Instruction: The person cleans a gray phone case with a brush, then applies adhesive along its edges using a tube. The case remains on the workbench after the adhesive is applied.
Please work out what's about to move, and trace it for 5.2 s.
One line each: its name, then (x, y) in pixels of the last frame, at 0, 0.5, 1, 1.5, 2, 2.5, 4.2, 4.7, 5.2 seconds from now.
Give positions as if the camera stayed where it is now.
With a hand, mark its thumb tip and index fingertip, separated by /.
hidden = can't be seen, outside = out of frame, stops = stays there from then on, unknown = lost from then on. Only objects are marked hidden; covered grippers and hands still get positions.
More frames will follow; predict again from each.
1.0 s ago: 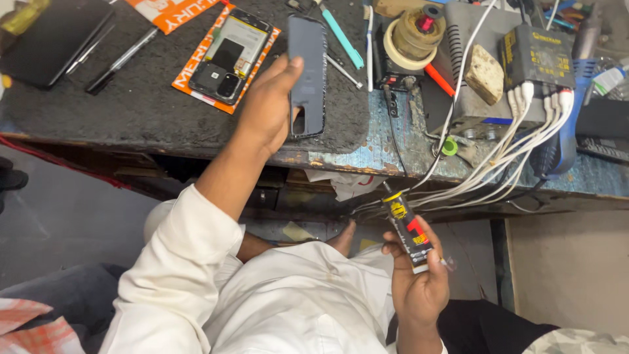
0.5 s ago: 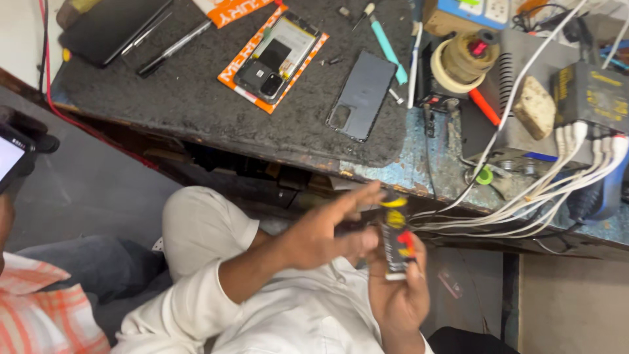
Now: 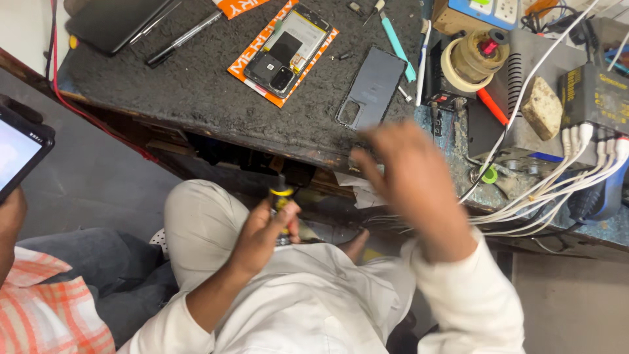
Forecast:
black and yellow adhesive tube: (281, 211) (307, 234) (326, 243) (347, 248) (348, 249) (348, 249) hidden (413, 13) (413, 13)
small black tube cap: (345, 55) (373, 125) (410, 215) (401, 237) (396, 237) (393, 237) hidden outside outside
left hand: (290, 209)/(296, 214) (320, 246)/(323, 232) (343, 255)/(337, 235) (363, 265)/(348, 243) (364, 266)/(348, 242) (364, 264)/(349, 242) outside (435, 78)/(439, 59) (408, 99)/(415, 14)
right hand: (359, 162)/(368, 140) (346, 56)/(343, 50) (409, 225)/(413, 208) (401, 248)/(403, 236) (394, 245)/(398, 233) (392, 245)/(398, 233) (397, 157)/(402, 153) (395, 161)/(400, 158) (396, 166)/(403, 163)

